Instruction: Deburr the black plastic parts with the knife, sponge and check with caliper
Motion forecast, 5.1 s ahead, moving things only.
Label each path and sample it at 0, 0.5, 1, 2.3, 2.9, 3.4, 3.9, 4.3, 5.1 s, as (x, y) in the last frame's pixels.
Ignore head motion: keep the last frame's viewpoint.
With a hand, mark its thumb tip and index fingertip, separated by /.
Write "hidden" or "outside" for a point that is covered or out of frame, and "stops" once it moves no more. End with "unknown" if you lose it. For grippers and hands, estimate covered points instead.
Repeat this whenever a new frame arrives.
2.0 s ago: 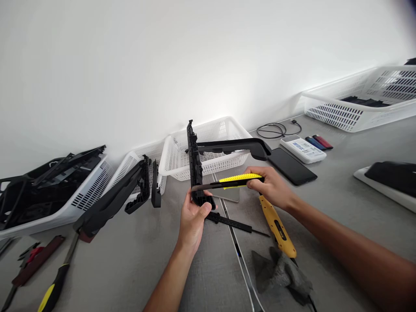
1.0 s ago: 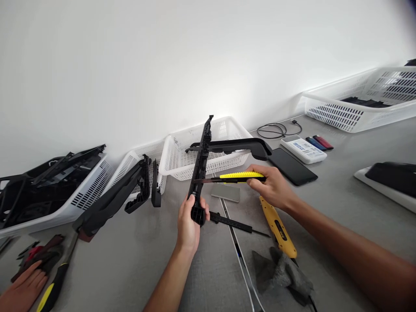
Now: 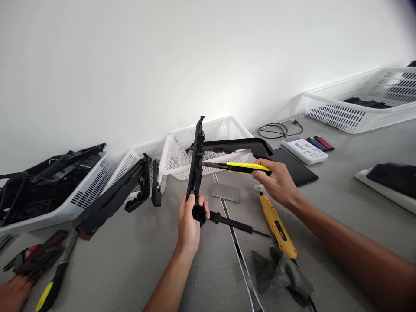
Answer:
long black plastic part: (196, 172) (199, 171) (200, 177) (205, 183) (202, 191) (203, 192) (204, 196) (204, 202) (208, 219)
yellow and black utility knife: (240, 167) (233, 183) (236, 175) (239, 176) (236, 174) (235, 174) (234, 177) stops
left hand: (195, 192)/(197, 203) (202, 193)/(205, 200) (207, 209)/(208, 198) (209, 207)/(209, 188) (206, 193)/(214, 195) (205, 193)/(213, 195) (207, 193)/(213, 190) (203, 192)/(213, 204) (212, 198)/(211, 188)
right hand: (254, 173)/(252, 177) (249, 184)/(247, 187) (253, 179)/(247, 180) (254, 176)/(252, 180) (250, 178)/(247, 181) (250, 178)/(248, 181) (248, 180)/(246, 184) (247, 182)/(245, 186) (250, 181)/(245, 183)

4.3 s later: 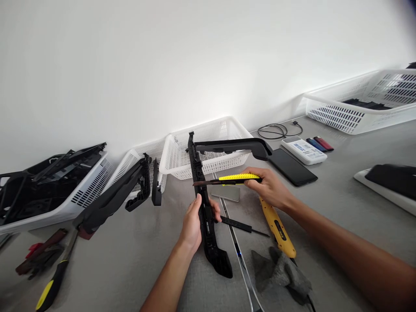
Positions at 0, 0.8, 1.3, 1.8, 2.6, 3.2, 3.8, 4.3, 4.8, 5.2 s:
long black plastic part: (203, 202) (207, 218) (201, 220) (202, 221) (201, 224) (202, 224) (205, 230) (206, 232) (203, 232) (202, 233)
yellow and black utility knife: (231, 179) (233, 177) (235, 175) (237, 174) (241, 169) (241, 172) (241, 177) (241, 169) (234, 175) (240, 167)
left hand: (202, 192)/(213, 203) (211, 198)/(211, 187) (208, 201)/(203, 183) (204, 195)/(203, 181) (203, 196)/(204, 193) (200, 192)/(203, 205) (203, 196)/(216, 213) (204, 197)/(220, 194) (198, 194)/(207, 192) (200, 195)/(203, 194)
right hand: (246, 182)/(244, 185) (249, 180)/(244, 182) (250, 179)/(246, 181) (252, 178)/(246, 179) (254, 174)/(249, 175) (257, 174)/(255, 178) (256, 176)/(261, 182) (255, 174)/(252, 177) (249, 178)/(245, 181) (253, 171)/(248, 173)

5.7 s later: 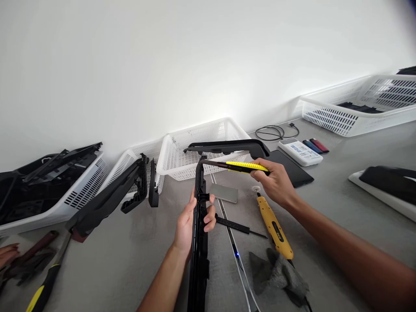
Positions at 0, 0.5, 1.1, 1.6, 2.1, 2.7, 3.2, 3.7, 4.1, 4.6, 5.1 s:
long black plastic part: (200, 236) (200, 236) (200, 236) (199, 236) (198, 234) (204, 230) (206, 230) (210, 226) (204, 221) (201, 219) (200, 216)
yellow and black utility knife: (239, 166) (238, 167) (235, 171) (233, 179) (234, 173) (235, 171) (233, 180) (231, 182) (239, 169) (238, 174) (236, 178)
left hand: (200, 198)/(204, 194) (200, 199)/(205, 190) (199, 199)/(204, 189) (199, 200)/(204, 193) (195, 199)/(201, 190) (204, 212)/(209, 188) (212, 212)/(213, 203) (213, 212)/(213, 203) (214, 208)/(213, 204) (209, 205)/(207, 202) (207, 204)/(205, 201)
right hand: (252, 172)/(247, 174) (252, 172)/(247, 174) (249, 177)/(245, 179) (247, 181)/(246, 185) (248, 179)/(246, 183) (247, 175)/(243, 177) (250, 182)/(246, 185) (248, 185)/(242, 187) (255, 174)/(252, 178) (255, 175)/(253, 179) (252, 180)/(248, 183)

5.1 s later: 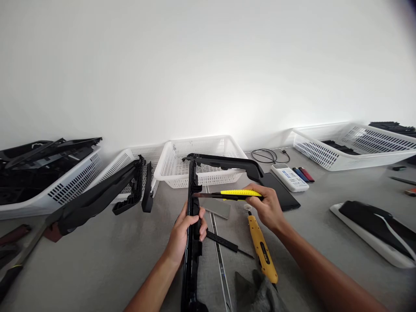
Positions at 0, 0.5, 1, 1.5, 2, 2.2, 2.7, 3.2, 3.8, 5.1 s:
long black plastic part: (193, 227) (197, 218) (196, 219) (195, 218) (194, 218) (194, 216) (197, 198) (197, 198) (193, 196) (194, 187)
yellow and black utility knife: (231, 194) (233, 185) (230, 189) (230, 193) (232, 192) (228, 196) (231, 186) (232, 189) (232, 193) (229, 198)
left hand: (201, 216)/(199, 212) (204, 224)/(200, 193) (203, 221)/(198, 192) (202, 220)/(199, 193) (201, 220)/(198, 194) (200, 219)/(198, 196) (205, 218)/(206, 199) (204, 218)/(205, 198) (203, 216)/(202, 205) (202, 217)/(206, 210)
right hand: (246, 197)/(242, 200) (245, 192)/(239, 191) (244, 194)/(241, 196) (245, 196)/(241, 198) (246, 196)/(243, 199) (243, 199)/(239, 202) (244, 191)/(250, 197) (246, 195)/(245, 199) (248, 197)/(245, 201) (244, 201)/(241, 204)

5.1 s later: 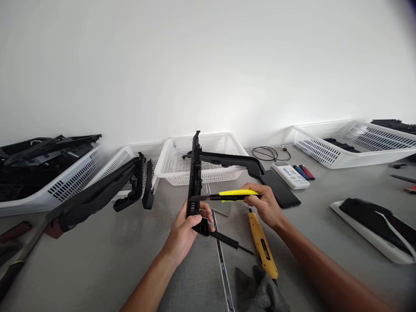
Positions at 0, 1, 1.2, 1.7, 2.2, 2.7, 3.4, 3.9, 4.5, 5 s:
long black plastic part: (195, 184) (197, 176) (197, 175) (197, 175) (194, 174) (192, 174) (192, 173) (196, 178) (200, 182) (196, 188)
yellow and black utility knife: (229, 195) (231, 194) (232, 192) (233, 192) (233, 199) (234, 193) (238, 191) (232, 194) stops
left hand: (203, 213)/(207, 207) (208, 212)/(208, 197) (208, 212)/(207, 196) (207, 210)/(207, 198) (197, 205)/(203, 196) (193, 202)/(198, 193) (198, 203)/(202, 195) (211, 216)/(211, 204) (215, 220)/(219, 211) (203, 209)/(208, 202)
right hand: (245, 198)/(242, 201) (246, 196)/(245, 201) (247, 195)/(246, 200) (250, 196)/(248, 200) (250, 200)/(246, 203) (251, 196)/(248, 200) (255, 193)/(254, 197) (248, 197)/(247, 201) stops

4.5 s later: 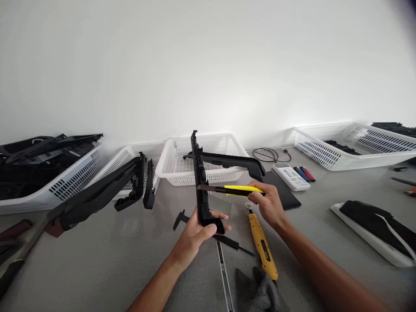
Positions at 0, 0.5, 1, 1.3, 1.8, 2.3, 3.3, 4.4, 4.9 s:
long black plastic part: (200, 182) (196, 188) (197, 196) (198, 200) (197, 203) (198, 211) (198, 221) (203, 226) (193, 235)
left hand: (215, 220)/(219, 211) (203, 210)/(208, 203) (206, 218)/(208, 209) (202, 206)/(207, 214) (197, 203)/(207, 218) (194, 200)/(206, 214) (197, 205)/(209, 216) (200, 208)/(214, 211) (195, 201)/(212, 223)

